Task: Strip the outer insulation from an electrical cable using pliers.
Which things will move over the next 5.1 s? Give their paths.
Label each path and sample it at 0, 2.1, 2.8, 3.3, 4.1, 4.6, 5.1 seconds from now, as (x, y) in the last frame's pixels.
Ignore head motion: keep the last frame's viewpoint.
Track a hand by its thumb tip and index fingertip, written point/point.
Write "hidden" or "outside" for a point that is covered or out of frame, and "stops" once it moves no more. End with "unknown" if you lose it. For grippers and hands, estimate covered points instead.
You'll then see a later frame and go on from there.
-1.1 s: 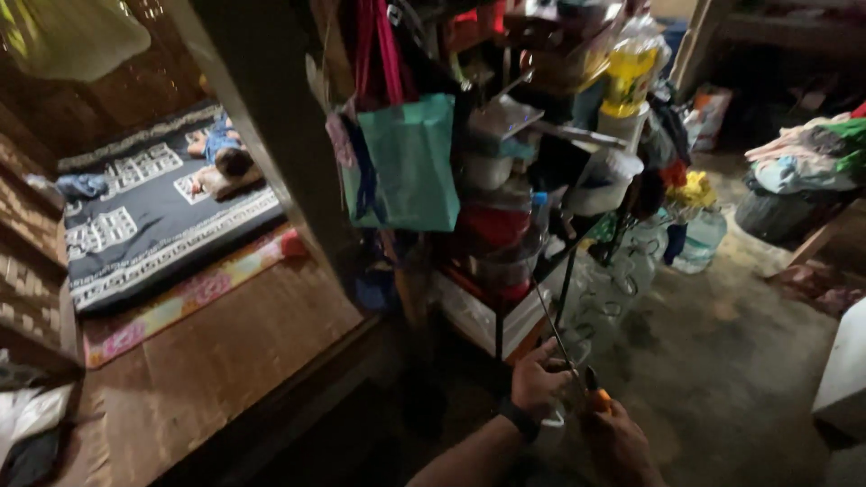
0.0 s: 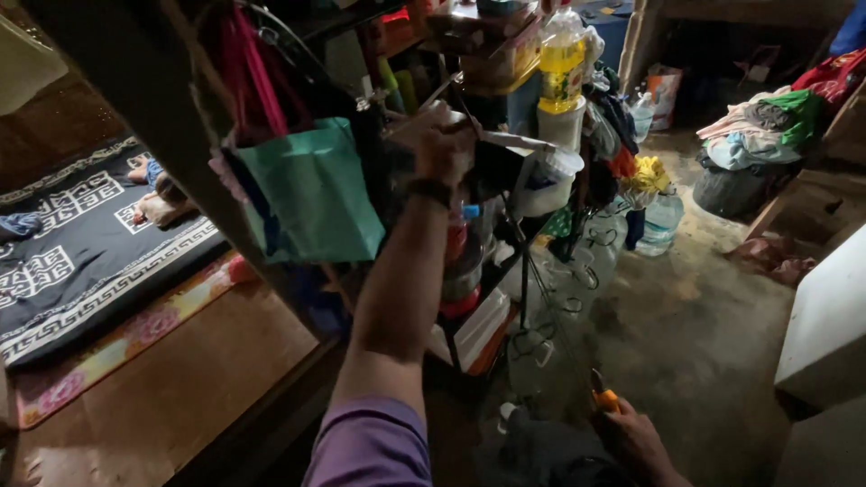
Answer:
orange-handled cutting pliers: (605, 398) (613, 318) (497, 42) (491, 33) (470, 48) (451, 70) (473, 39)
thin black electrical cable: (467, 119) (483, 67) (479, 14) (447, 119) (427, 58) (438, 74) (451, 69)
left hand: (475, 128)/(476, 127) outside (477, 12)/(482, 12) (455, 36)/(456, 27) outside outside outside
right hand: (603, 423)/(596, 417) (635, 326)/(633, 319) (488, 68)/(487, 61) (486, 63)/(482, 47) (467, 75)/(459, 68) (449, 92)/(447, 93) (477, 46)/(466, 46)

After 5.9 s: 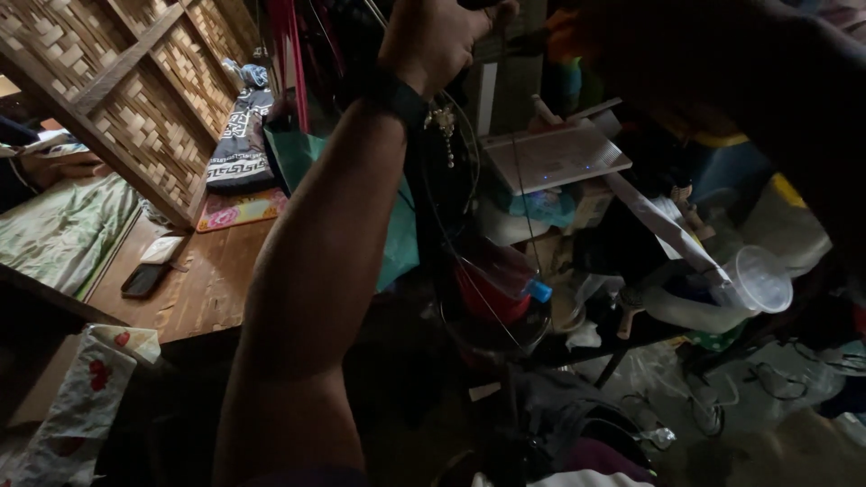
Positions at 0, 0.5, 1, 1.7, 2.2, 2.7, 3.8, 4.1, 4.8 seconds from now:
orange-handled cutting pliers: (558, 38) (560, 38) (553, 62) (542, 347) hidden hidden outside outside (588, 463)
thin black electrical cable: (516, 149) (520, 165) (495, 204) (457, 266) outside hidden (413, 454) outside (668, 417)
left hand: (485, 15)/(505, 4) (475, 23)/(484, 26) unknown
right hand: (605, 70)/(600, 49) (610, 51)/(591, 49) (583, 90)/(571, 72) (523, 383)/(504, 346) (465, 420)/(440, 387) (445, 435)/(415, 404) outside outside outside/(578, 447)

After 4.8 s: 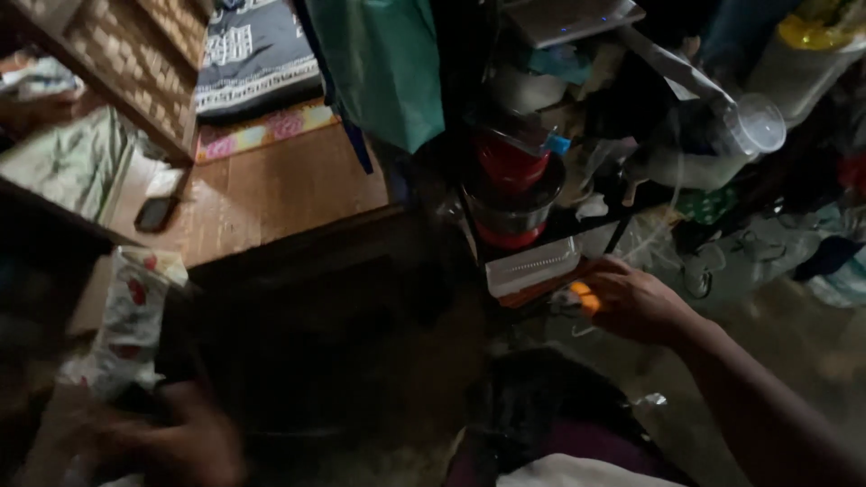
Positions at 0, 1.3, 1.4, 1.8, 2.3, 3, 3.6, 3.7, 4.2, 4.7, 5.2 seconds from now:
orange-handled cutting pliers: (580, 295) (614, 232) (620, 230) (609, 242) (625, 239) (581, 255) (585, 254) (581, 252) (589, 266) (629, 248) (631, 250)
thin black electrical cable: (647, 241) (685, 169) (688, 164) (670, 158) (574, 189) (576, 194) (581, 197) (582, 197) (605, 187) (488, 210) (480, 233)
left hand: (198, 382)/(194, 371) (430, 360)/(431, 365) (440, 357)/(441, 362) (520, 326)/(524, 330) (532, 248)/(544, 249) (549, 241)/(548, 243) (553, 246)/(552, 247) (554, 245)/(552, 246) (576, 232)/(574, 245) (439, 242)/(434, 240) (222, 349)/(216, 318)
right hand: (591, 317)/(571, 284) (626, 245)/(611, 222) (633, 246)/(615, 225) (628, 254)/(609, 241) (638, 260)/(634, 226) (599, 281)/(584, 245) (600, 280)/(585, 243) (600, 279)/(585, 245) (606, 287)/(600, 273) (635, 267)/(634, 255) (638, 274)/(632, 262)

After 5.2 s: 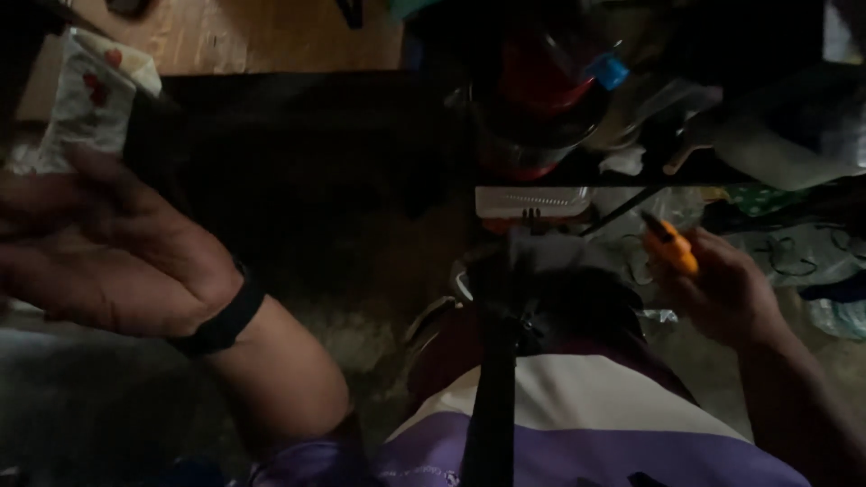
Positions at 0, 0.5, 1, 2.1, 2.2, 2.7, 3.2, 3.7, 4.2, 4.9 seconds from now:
orange-handled cutting pliers: (668, 243) (640, 279) (638, 314) (631, 312) (632, 312) (632, 313) (626, 268) (605, 267) (603, 271) (643, 251)
thin black electrical cable: (480, 170) (453, 212) (456, 168) (451, 168) (451, 165) (451, 167) (494, 200) (510, 195) (510, 197) (522, 157)
left hand: (31, 255)/(19, 204) (568, 282)/(571, 268) (577, 259)/(584, 263) (582, 280)/(586, 271) (582, 279)/(587, 271) (578, 276)/(586, 267) (559, 252)/(559, 239) (558, 255)/(557, 240) (555, 253)/(556, 237) (506, 194)/(498, 186)
right hand: (662, 277)/(661, 257) (647, 319)/(636, 272) (654, 348)/(620, 317) (654, 352)/(624, 306) (654, 352)/(627, 303) (636, 345)/(624, 312) (640, 318)/(639, 283) (619, 317)/(612, 265) (618, 322)/(616, 270) (657, 294)/(636, 248)

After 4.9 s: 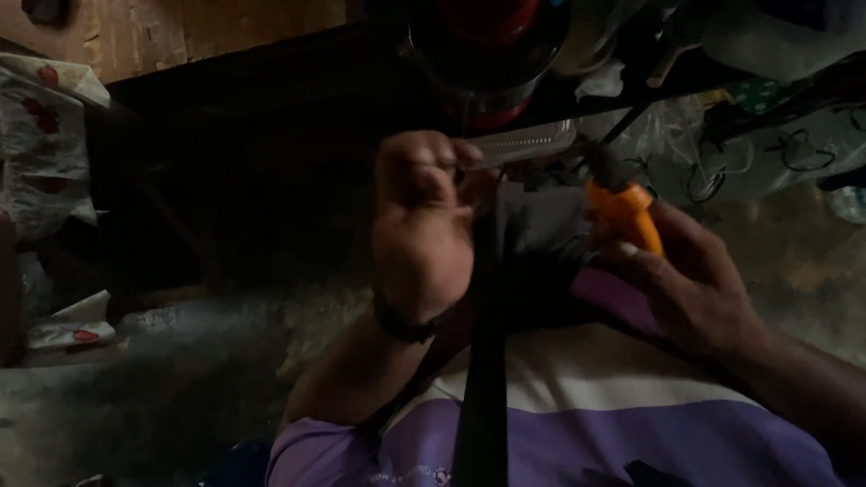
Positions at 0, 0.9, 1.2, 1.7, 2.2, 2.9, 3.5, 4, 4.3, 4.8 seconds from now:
orange-handled cutting pliers: (618, 207) (632, 194) (712, 75) (757, 30) (754, 59) (656, 55) (598, 70) (598, 73) (625, 87) (684, 147)
thin black electrical cable: (464, 129) (505, 93) (615, 104) (618, 103) (585, 85) (605, 127) (570, 123) (553, 132) (576, 129) (412, 155)
left hand: (455, 173)/(442, 167) (503, 130)/(515, 105) (590, 151)/(607, 129) (595, 99)/(613, 86) (569, 100)/(573, 86) (589, 150)/(596, 127) (568, 163)/(555, 143) (556, 169)/(546, 143) (548, 164)/(547, 135) (392, 134)/(370, 127)
right hand: (637, 253)/(611, 204) (654, 235)/(642, 195) (734, 139)/(682, 111) (700, 137)/(684, 129) (650, 155)/(654, 137) (593, 148)/(619, 133) (580, 151)/(567, 135) (578, 135)/(561, 132) (607, 145)/(613, 107) (674, 176)/(656, 144)

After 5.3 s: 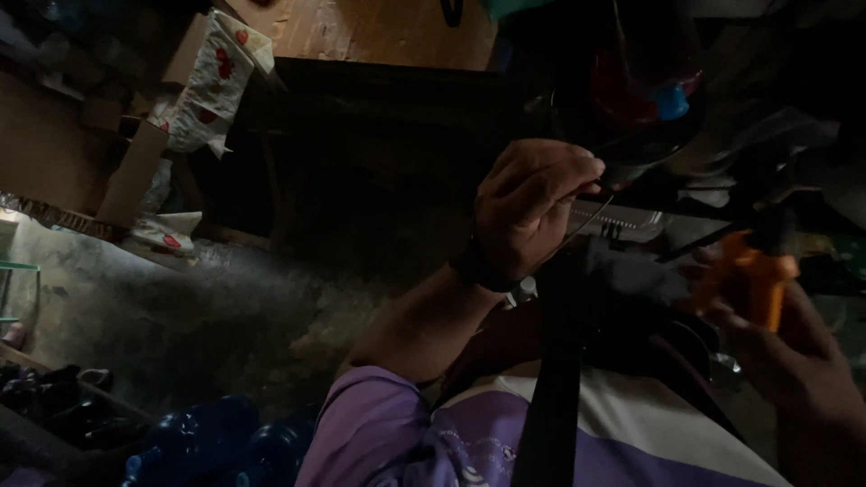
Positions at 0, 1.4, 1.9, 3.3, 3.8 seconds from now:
orange-handled cutting pliers: (755, 265) (683, 283) (703, 260) (683, 286) (726, 262)
thin black electrical cable: (606, 198) (649, 230) (650, 213) (585, 156) (603, 177)
left hand: (597, 174)/(600, 169) (630, 234)/(651, 228) (634, 228)/(637, 210) (645, 235)/(656, 226) (638, 234)/(640, 218)
right hand: (741, 317)/(740, 255) (694, 341)/(666, 280) (703, 308)/(673, 260) (707, 347)/(683, 290) (736, 302)/(704, 268)

